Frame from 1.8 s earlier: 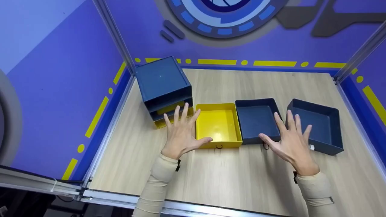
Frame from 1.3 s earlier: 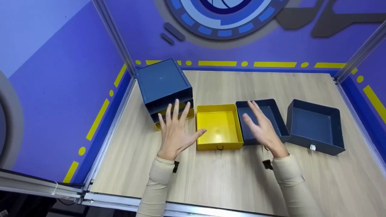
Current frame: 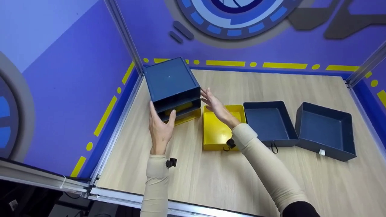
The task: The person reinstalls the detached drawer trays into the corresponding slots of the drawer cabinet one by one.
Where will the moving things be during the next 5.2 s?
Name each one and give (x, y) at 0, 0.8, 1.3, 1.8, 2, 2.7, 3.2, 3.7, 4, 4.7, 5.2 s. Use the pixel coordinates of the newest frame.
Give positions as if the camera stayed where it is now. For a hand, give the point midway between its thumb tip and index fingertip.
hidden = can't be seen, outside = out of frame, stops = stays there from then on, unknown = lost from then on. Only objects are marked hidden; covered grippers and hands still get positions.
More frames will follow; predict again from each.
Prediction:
dark blue drawer with white tab: (325, 130) (325, 130) (325, 130) (325, 130) (325, 130) (325, 129) (329, 131) (330, 118) (298, 116) (247, 110) (217, 109)
left hand: (165, 108) (186, 113) (175, 103) stops
right hand: (205, 90) (212, 80) (215, 85) (270, 110) (293, 122) (315, 147) (323, 148) (324, 141) (300, 138) (257, 135) (232, 133)

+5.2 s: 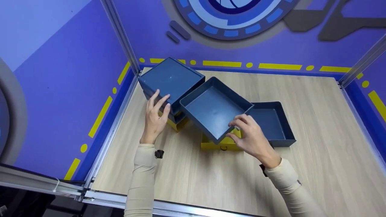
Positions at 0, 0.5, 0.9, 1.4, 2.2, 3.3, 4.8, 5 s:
dark blue drawer with white tab: (215, 109) (207, 109) (204, 108) (201, 105) (200, 105) (191, 97) (185, 94) (184, 94)
right hand: (230, 134) (222, 133) (217, 130) (213, 125) (216, 123) (206, 112) (200, 107) (200, 106)

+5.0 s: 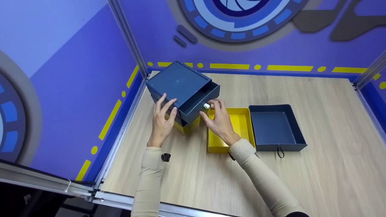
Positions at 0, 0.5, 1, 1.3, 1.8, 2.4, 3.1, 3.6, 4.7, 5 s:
dark blue drawer with white tab: (191, 97) (189, 96) (185, 94) stops
dark blue drawer with black loop: (277, 128) (277, 128) (277, 128) (277, 128) (277, 128) (277, 128) (277, 128) (276, 127) (281, 131) (286, 127)
right hand: (207, 110) (205, 109) (201, 107) (198, 107) (202, 111) (254, 138) (279, 150) (275, 149) (284, 153) (290, 149)

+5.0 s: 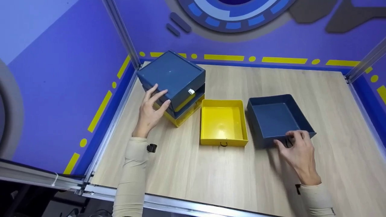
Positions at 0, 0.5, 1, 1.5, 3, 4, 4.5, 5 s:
dark blue drawer with black loop: (279, 119) (268, 110) (253, 111) (232, 116) (201, 112) (196, 108) stops
right hand: (282, 141) (277, 134) (264, 136) (245, 139) (215, 132) (207, 124) (217, 125) (211, 126)

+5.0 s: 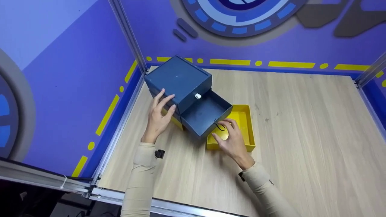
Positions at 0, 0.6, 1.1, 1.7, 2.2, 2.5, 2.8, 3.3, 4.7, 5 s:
dark blue drawer with black loop: (203, 112) (200, 109) (197, 106) (193, 104) (191, 103) stops
right hand: (217, 131) (211, 127) (206, 123) (203, 120) (200, 116) (198, 114) (197, 113) (196, 113) (223, 136) (228, 145)

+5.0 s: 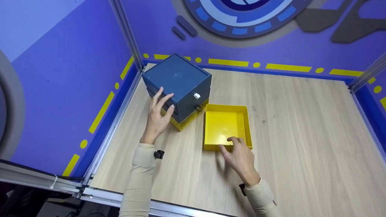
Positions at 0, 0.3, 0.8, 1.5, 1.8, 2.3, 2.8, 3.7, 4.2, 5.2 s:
yellow drawer with black loop: (228, 127) (228, 128) (228, 129) (231, 128) (230, 128) (221, 130) (218, 130) (209, 129) (207, 127) (205, 126)
right hand: (225, 145) (226, 149) (227, 150) (233, 148) (233, 149) (228, 150) (229, 150) (224, 149) stops

